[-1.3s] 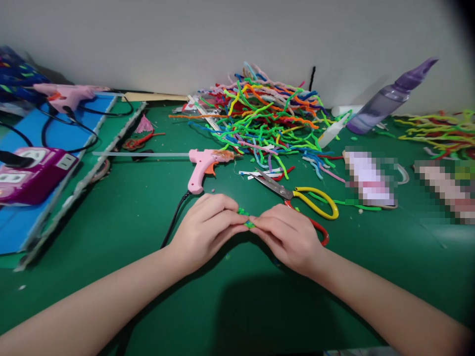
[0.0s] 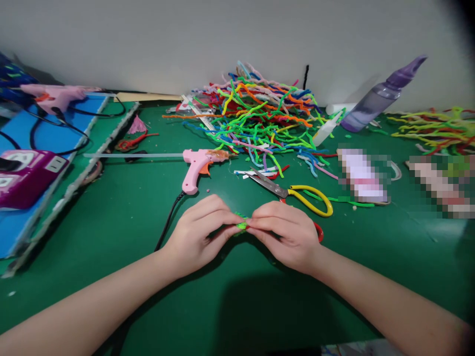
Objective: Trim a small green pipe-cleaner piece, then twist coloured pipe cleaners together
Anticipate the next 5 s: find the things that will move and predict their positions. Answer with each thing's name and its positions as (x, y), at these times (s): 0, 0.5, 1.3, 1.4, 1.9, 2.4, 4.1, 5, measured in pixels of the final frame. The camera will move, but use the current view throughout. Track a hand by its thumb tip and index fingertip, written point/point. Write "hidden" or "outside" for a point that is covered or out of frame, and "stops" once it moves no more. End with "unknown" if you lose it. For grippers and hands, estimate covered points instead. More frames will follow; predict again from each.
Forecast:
small green pipe-cleaner piece: (242, 223) (244, 217) (252, 206) (252, 207) (247, 211) (250, 207) (239, 208) (240, 206)
left hand: (240, 229)/(245, 225) (238, 222)/(245, 214) (252, 211)/(251, 206) (250, 209)/(251, 206) (244, 221)/(244, 225) (244, 217)/(250, 209) unknown
right hand: (252, 233)/(245, 228) (252, 228)/(248, 216) (262, 214)/(255, 207) (261, 214)/(256, 205) (258, 223)/(250, 217) (260, 220)/(256, 209) (254, 218)/(247, 209) (257, 215)/(253, 210)

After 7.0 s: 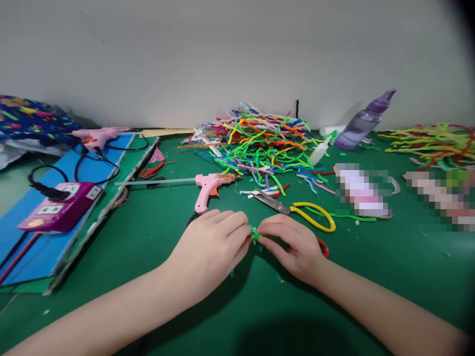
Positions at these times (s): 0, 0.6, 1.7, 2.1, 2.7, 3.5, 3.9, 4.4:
small green pipe-cleaner piece: (255, 235) (256, 233) (269, 210) (267, 212) (254, 224) (254, 231) (253, 233) (254, 223)
left hand: (251, 236)/(248, 239) (248, 231)/(247, 235) (249, 229)/(247, 235) (247, 214)/(248, 200) (253, 215)/(256, 219) (260, 238)/(252, 231) (259, 239)/(250, 236) (248, 211)/(249, 218)
right hand: (262, 241)/(258, 234) (263, 242)/(257, 231) (280, 208)/(278, 201) (277, 211)/(271, 206) (267, 231)/(260, 223) (267, 239)/(262, 236) (264, 242)/(260, 241) (272, 227)/(267, 224)

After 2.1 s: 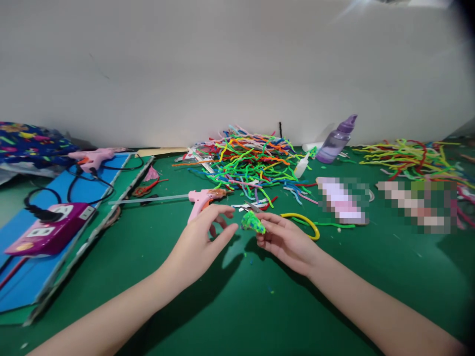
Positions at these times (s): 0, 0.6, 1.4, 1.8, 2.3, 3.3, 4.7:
small green pipe-cleaner piece: (253, 223) (241, 235) (242, 242) (241, 244) (242, 234) (261, 250) hidden
left hand: (234, 226)/(235, 213) (240, 227)/(243, 230) (247, 248)/(241, 242) (246, 249)/(239, 248) (236, 223)/(238, 230) (234, 263)/(230, 250) (239, 286)/(229, 251)
right hand: (261, 222)/(257, 218) (253, 241)/(247, 234) (254, 248)/(249, 246) (252, 252)/(247, 252) (257, 237)/(253, 235) (265, 243)/(261, 244) (264, 179)/(261, 186)

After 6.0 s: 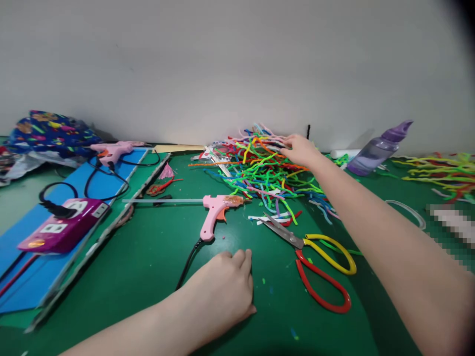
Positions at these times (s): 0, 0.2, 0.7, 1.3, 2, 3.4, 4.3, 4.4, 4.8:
pink pipe cleaner: hidden (278, 128) (320, 85) (286, 128) (296, 158) (256, 273) (258, 301) (258, 306) (253, 316)
yellow pipe cleaner: (250, 145) (250, 145) (304, 86) (271, 145) (296, 178) (278, 199) stops
orange pipe cleaner: hidden hidden (291, 120) (275, 147) (303, 200) (312, 206) stops
left hand: (255, 310)/(249, 274) (256, 310)/(249, 274) (255, 312)/(250, 276) (258, 315)/(250, 278) (258, 317)/(249, 280) (251, 294)/(248, 282) (256, 263)/(249, 281) (265, 267)/(253, 288) (258, 260)/(240, 276)
right hand: (280, 151)/(281, 151) (280, 148)/(285, 130) (319, 113)/(322, 95) (298, 150)/(287, 147) (310, 161)/(313, 166) (265, 320)/(257, 302) (264, 333)/(266, 343) (265, 335)/(267, 347) outside

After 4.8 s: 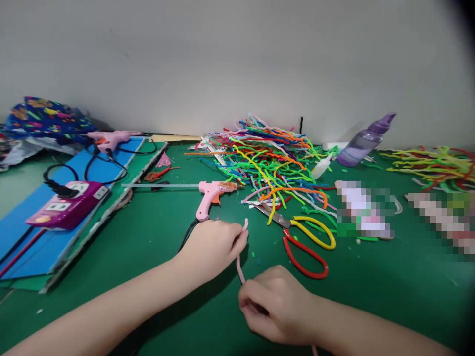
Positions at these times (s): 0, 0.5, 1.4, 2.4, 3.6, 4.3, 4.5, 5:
pink pipe cleaner: (241, 276) (247, 267) (244, 270) (243, 271) (242, 265) (242, 272) (241, 271) (233, 276)
pink glue gun with long glue stick: (212, 191) (213, 191) (212, 189) (198, 181) (194, 182) stops
left hand: (247, 231)/(231, 246) (217, 211)/(198, 216) (208, 206)/(192, 214) (186, 193)/(174, 200) (240, 224)/(241, 234) (234, 218)/(236, 224) (230, 215)/(234, 224) (221, 202)/(222, 210)
right hand: (251, 308)/(246, 309) (251, 295)/(240, 294) (249, 300)/(239, 299) (250, 301)/(240, 300) (249, 300)/(243, 296) (246, 310)/(237, 299) (248, 304)/(239, 303) (244, 324)/(240, 324)

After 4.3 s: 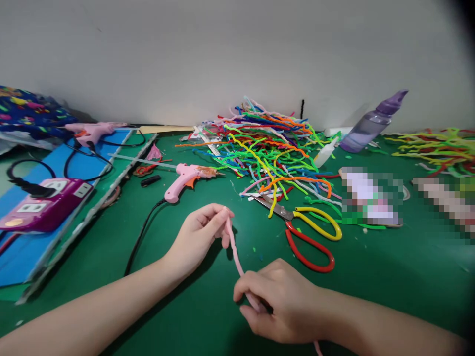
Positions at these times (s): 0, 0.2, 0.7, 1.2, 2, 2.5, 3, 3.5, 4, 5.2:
pink pipe cleaner: (241, 272) (241, 271) (231, 276) (220, 280) (215, 283) (226, 277) (215, 306) (214, 299) (216, 299) (226, 279)
yellow pipe cleaner: (268, 175) (268, 175) (268, 175) (268, 175) (268, 175) (268, 175) (268, 175) (268, 175) (268, 175) (234, 231)
orange pipe cleaner: (300, 179) (300, 179) (300, 179) (300, 179) (300, 179) (300, 179) (300, 179) (300, 179) (300, 179) (271, 209)
left hand: (230, 213)/(233, 219) (226, 209)/(231, 219) (215, 196)/(217, 204) (208, 192)/(209, 197) (210, 192)/(212, 199) (216, 195)/(219, 201) (226, 199)/(228, 209) (227, 199)/(229, 210) (228, 201)/(229, 212) (218, 196)/(221, 204)
right hand: (247, 313)/(236, 302) (250, 306)/(239, 305) (246, 328)/(241, 328) outside/(228, 350) outside (259, 319)/(241, 274) (280, 227)/(271, 220) (281, 227)/(268, 216) (276, 232)/(268, 221) (266, 329)/(254, 336)

